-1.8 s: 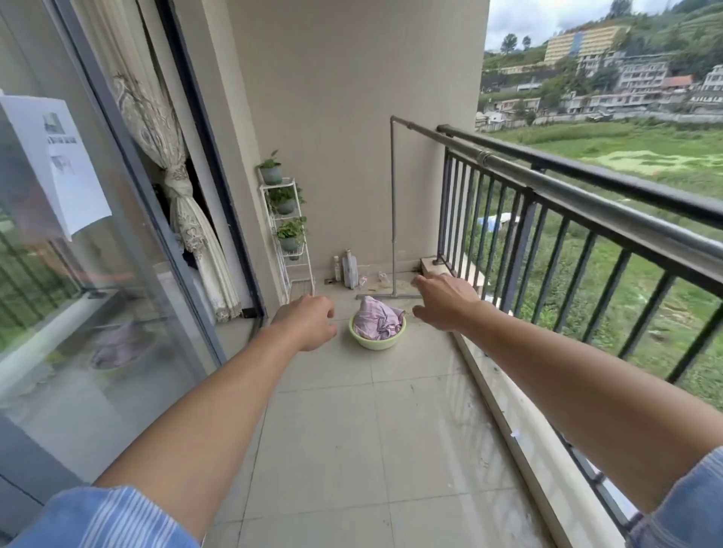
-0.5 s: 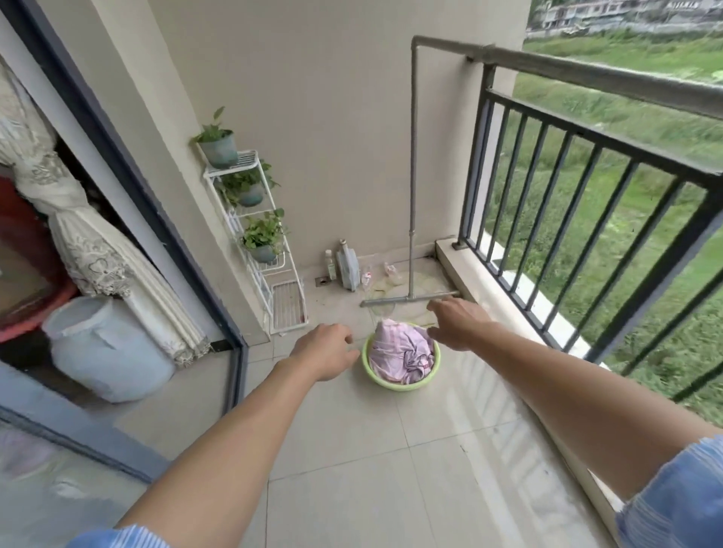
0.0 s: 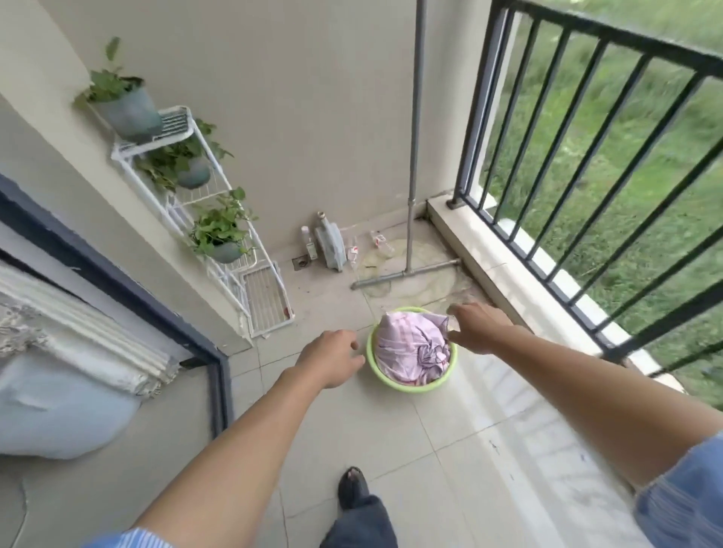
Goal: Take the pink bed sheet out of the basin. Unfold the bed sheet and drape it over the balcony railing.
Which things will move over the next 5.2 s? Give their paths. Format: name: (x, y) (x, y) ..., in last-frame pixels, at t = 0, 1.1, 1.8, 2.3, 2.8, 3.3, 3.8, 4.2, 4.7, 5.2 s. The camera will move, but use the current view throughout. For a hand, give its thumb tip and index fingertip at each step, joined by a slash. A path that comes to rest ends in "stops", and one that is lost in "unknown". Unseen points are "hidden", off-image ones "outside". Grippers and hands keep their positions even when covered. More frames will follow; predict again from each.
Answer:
pink floral bed sheet: (411, 348) (411, 336) (414, 357) (419, 333) (399, 257) (385, 129) outside outside (548, 90) (509, 103)
left hand: (361, 356)/(356, 347) (388, 291)/(387, 292) (397, 316)/(399, 318) (400, 273)/(402, 274) (393, 160)/(390, 162) outside outside outside outside outside
right hand: (446, 334)/(451, 319) (423, 319)/(429, 323) (424, 346)/(420, 346) (437, 308)/(436, 307) (438, 201)/(432, 194) outside outside outside outside outside

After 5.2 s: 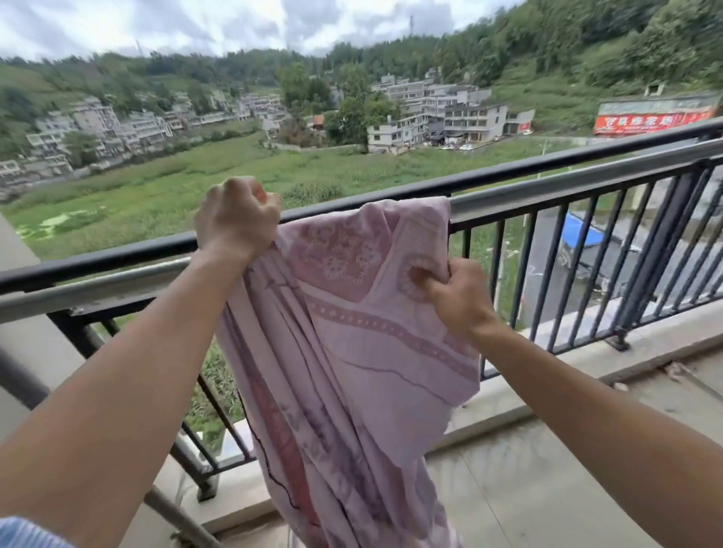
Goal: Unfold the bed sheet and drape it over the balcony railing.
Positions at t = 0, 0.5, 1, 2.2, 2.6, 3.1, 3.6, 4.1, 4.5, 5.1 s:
pink floral bed sheet: (356, 373) (394, 272) (381, 333) (348, 355) (347, 340) (336, 354) (341, 380) (357, 380) (352, 392) (336, 398)
left hand: (271, 192)/(268, 204) (268, 232)/(251, 253) (264, 224)/(251, 253) (283, 219)/(265, 254) (284, 216)/(262, 252) (269, 209)/(267, 235) (267, 209)/(256, 232) (264, 212)/(253, 235) (238, 318)/(171, 306) (193, 206)/(164, 218)
right hand: (409, 271)/(420, 278) outside (341, 203)/(344, 203) (374, 229)/(387, 197) (396, 115)/(387, 115) (366, 206)/(373, 206) (422, 179)/(415, 172) (356, 212)/(365, 207) (318, 201)/(351, 231) (307, 232)/(331, 221)

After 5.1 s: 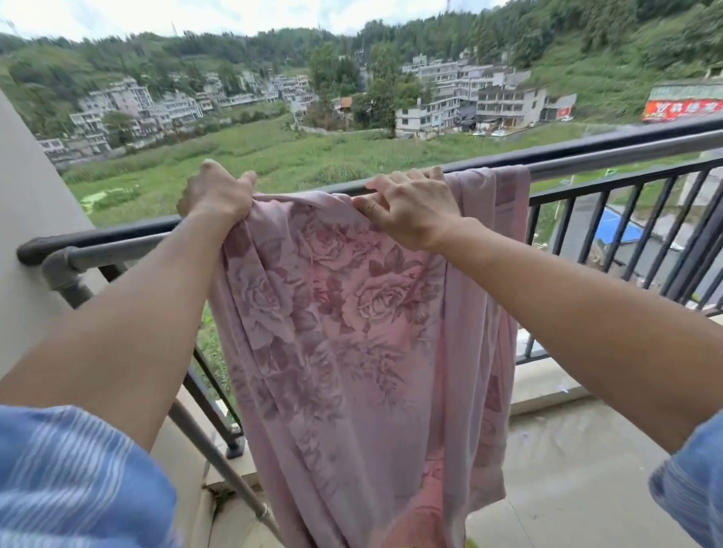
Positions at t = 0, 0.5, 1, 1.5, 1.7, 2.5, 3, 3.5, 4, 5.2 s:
pink floral bed sheet: (373, 356) (383, 340) (399, 319) (404, 312) (410, 332) (364, 342) (376, 354) (389, 320) (411, 319) (451, 296)
left hand: (249, 172)/(222, 182) (347, 198)/(319, 215) (348, 183)/(324, 218) (336, 182)/(318, 210) (330, 179)/(315, 206) (194, 176)/(189, 174) (185, 263)/(219, 270) (131, 181)/(140, 200) (222, 252)/(229, 250) (329, 156)/(338, 174)
right hand: (356, 198)/(375, 190) (453, 163)/(456, 168) (460, 160)/(461, 167) (434, 137)/(449, 143) (408, 158)/(419, 166) (389, 157)/(410, 186) (284, 192)/(315, 212) (455, 138)/(470, 165) (268, 210)/(278, 210) (449, 146)/(465, 166)

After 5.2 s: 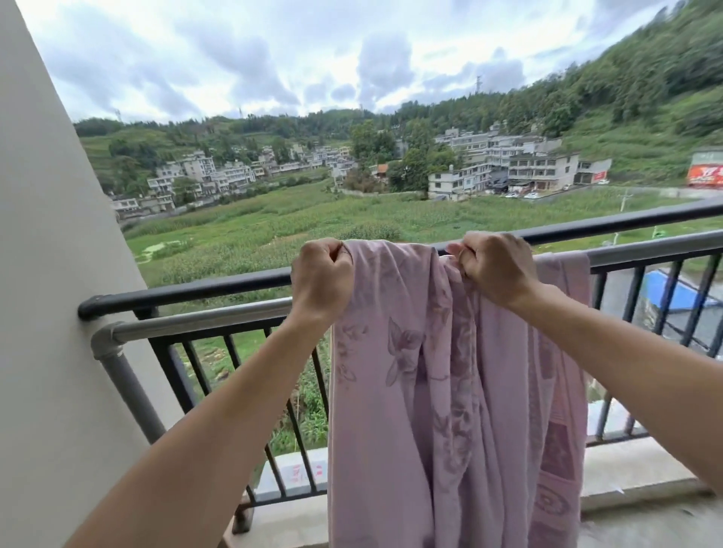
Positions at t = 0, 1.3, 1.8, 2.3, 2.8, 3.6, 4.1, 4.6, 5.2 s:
pink floral bed sheet: (452, 390) (527, 405) (467, 411) (410, 422) (367, 450) (295, 444) (322, 480) (354, 439) (435, 415)
left hand: (339, 255)/(344, 273) (334, 273)/(330, 293) (260, 246)/(250, 265) (120, 318)/(114, 336) (87, 324)/(85, 338) (87, 290)/(74, 270) (115, 307)/(111, 304) (294, 290)/(287, 290) (417, 268)/(404, 276)
right hand: (452, 242)/(469, 259) (402, 276)/(407, 260) (388, 255)/(394, 262) (407, 258)/(406, 256) (294, 280)/(312, 293) (322, 249)/(335, 262) (311, 297)/(324, 286) (418, 272)/(425, 272) (601, 236)/(603, 252)

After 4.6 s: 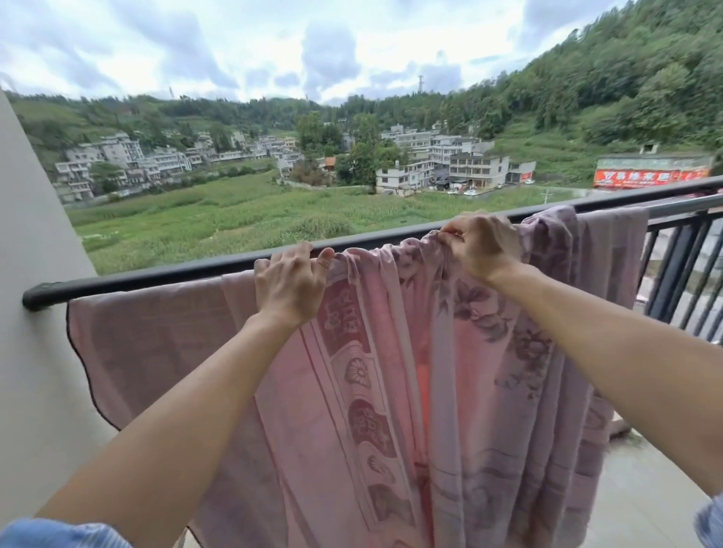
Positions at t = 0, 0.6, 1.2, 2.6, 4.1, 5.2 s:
pink floral bed sheet: (390, 384) (458, 358) (486, 345) (442, 371) (586, 321) (592, 317)
left hand: (329, 248)/(312, 253) (443, 226)/(426, 236) (518, 221)/(505, 215) (369, 228)/(362, 231) (580, 210)/(543, 214) (580, 211)/(554, 219)
right hand: (440, 231)/(443, 232) (582, 201)/(581, 216) (593, 202)/(593, 199) (518, 208)/(515, 199) (670, 185)/(665, 180) (679, 195)/(664, 196)

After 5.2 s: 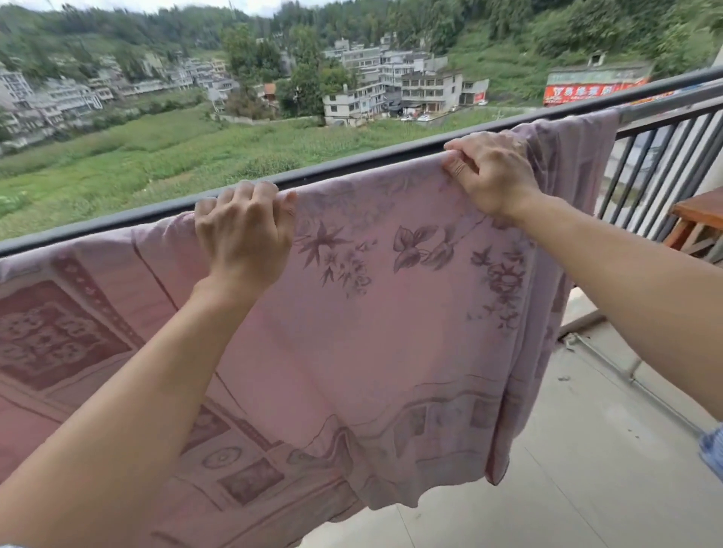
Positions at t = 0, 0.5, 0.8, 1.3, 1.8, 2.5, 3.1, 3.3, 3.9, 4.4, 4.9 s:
pink floral bed sheet: (328, 339) (436, 301) (476, 301) (499, 292) (513, 270) (521, 276) (562, 249) (597, 220) (670, 203) (671, 193) (660, 195)
left hand: (282, 194)/(267, 203) (506, 123)/(473, 124) (497, 126)/(456, 132) (488, 125)/(447, 145) (491, 122)/(453, 149) (490, 123)/(449, 149) (669, 71)/(631, 75) (645, 90)/(591, 106) (695, 65)/(663, 89) (684, 74)/(648, 107) (716, 66)/(688, 79)
right hand: (447, 152)/(448, 150) (529, 126)/(543, 116) (564, 135)/(558, 121) (679, 77)/(671, 95) (646, 53)/(638, 56) (639, 113)/(645, 95) (708, 71)/(696, 85) outside outside outside outside

